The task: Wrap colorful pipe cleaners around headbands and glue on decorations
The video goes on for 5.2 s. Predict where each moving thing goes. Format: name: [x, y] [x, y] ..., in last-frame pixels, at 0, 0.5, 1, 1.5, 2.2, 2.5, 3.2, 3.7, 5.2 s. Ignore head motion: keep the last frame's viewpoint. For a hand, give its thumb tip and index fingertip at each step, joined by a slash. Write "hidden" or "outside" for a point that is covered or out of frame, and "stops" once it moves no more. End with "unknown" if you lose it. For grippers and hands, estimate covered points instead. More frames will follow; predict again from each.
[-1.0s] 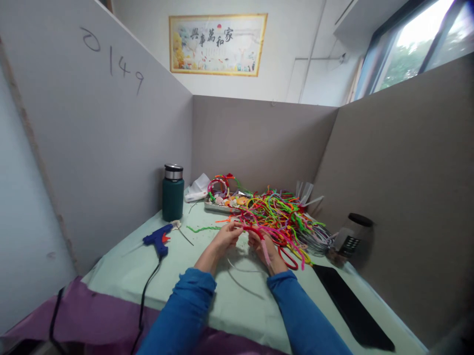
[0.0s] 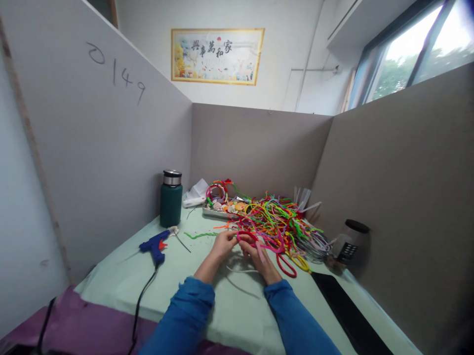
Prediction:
hot pink pipe cleaner: [263, 246] [255, 249] [250, 246] [236, 236] [238, 222] [243, 227] [242, 235] [241, 237] hidden
left hand: [243, 238]/[244, 237] [241, 234]/[233, 245] [240, 236]/[239, 246] [233, 231]/[233, 241] [239, 231]/[240, 230] [244, 240]/[247, 234] [247, 237]/[246, 239] [245, 236]/[242, 244] unknown
right hand: [242, 243]/[239, 242] [243, 238]/[242, 236] [242, 240]/[241, 242] [242, 241]/[242, 246] [249, 234]/[250, 243] [249, 235]/[251, 241] [249, 234]/[247, 238] [248, 236]/[246, 236] [237, 244]/[238, 248]

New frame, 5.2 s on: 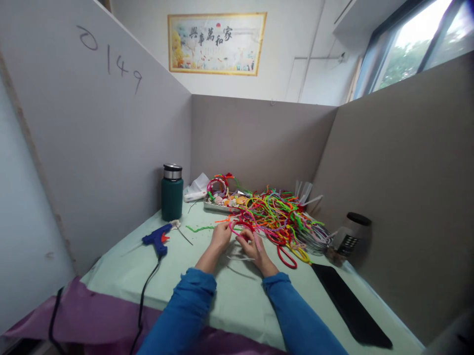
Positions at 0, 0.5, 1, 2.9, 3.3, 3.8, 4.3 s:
white headband partly wrapped in red and pink: [241, 224] [240, 230] [246, 251] [244, 223] [242, 223] [244, 226] [246, 227]
hot pink pipe cleaner: hidden [233, 231] [238, 218] [250, 218] [249, 224] [250, 230] [249, 237]
right hand: [238, 237]/[239, 241] [243, 235]/[241, 231] [239, 242]/[236, 236] [245, 231]/[246, 231] [239, 236]/[241, 238] [244, 231]/[240, 232] [245, 230]/[244, 226]

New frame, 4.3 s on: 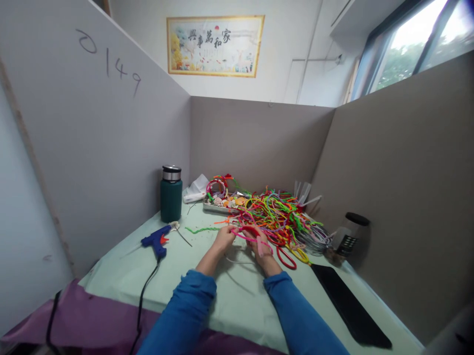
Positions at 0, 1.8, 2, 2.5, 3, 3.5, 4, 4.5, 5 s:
white headband partly wrapped in red and pink: [245, 228] [251, 242] [251, 240] [244, 223] [246, 226] [245, 227] [245, 230] [248, 247] [249, 252]
hot pink pipe cleaner: [248, 238] [246, 221] [249, 218] [254, 228] [253, 231] [249, 233] [244, 235] [235, 250] [237, 221]
left hand: [242, 229]/[241, 233] [250, 241]/[242, 246] [249, 236]/[243, 242] [239, 222]/[234, 229] [239, 229]/[242, 226] [240, 226]/[239, 231] [243, 226]/[236, 236] [247, 240]/[239, 246] [250, 246]/[239, 250]
right hand: [244, 231]/[243, 227] [247, 230]/[248, 233] [247, 230]/[249, 231] [242, 233]/[243, 232] [245, 231]/[239, 230] [249, 233]/[245, 226] [244, 233]/[242, 226] [245, 235]/[242, 229] [241, 235]/[243, 239]

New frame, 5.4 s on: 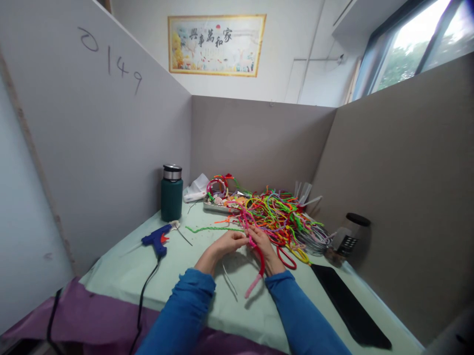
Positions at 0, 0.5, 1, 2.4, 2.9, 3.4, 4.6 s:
white headband partly wrapped in red and pink: [253, 245] [244, 223] [244, 227] [248, 230] stops
hot pink pipe cleaner: [245, 220] [251, 227] [250, 232] [225, 227] [237, 222] [229, 222] [243, 244]
left hand: [252, 240]/[245, 246] [239, 221]/[234, 228] [241, 229]/[244, 227] [241, 225]/[238, 235] [244, 235]/[244, 228] [242, 233]/[246, 231] [246, 239]/[245, 241]

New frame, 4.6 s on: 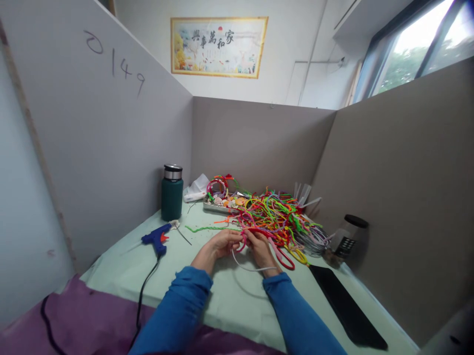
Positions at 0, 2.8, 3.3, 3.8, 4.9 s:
hot pink pipe cleaner: [241, 244] [236, 228] [241, 225] [239, 242] [234, 232]
left hand: [245, 239]/[243, 241] [241, 236]/[246, 235] [245, 238]/[244, 240] [246, 240]/[241, 242] [242, 223]/[244, 234]

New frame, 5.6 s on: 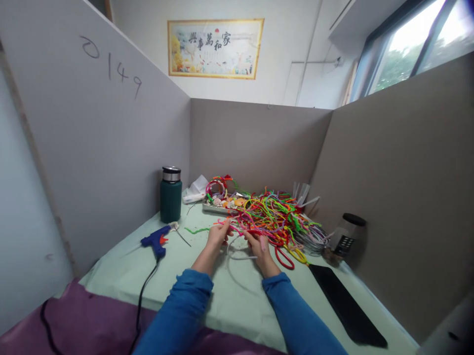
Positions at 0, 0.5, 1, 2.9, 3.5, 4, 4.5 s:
hot pink pipe cleaner: [229, 227] [236, 237] [239, 226] [254, 241] [239, 224] stops
left hand: [234, 220]/[233, 231] [242, 231]/[240, 239] [238, 227]/[241, 227] [244, 235]/[246, 231] [240, 230]/[236, 232] [239, 227]/[234, 230] [245, 231]/[236, 231]

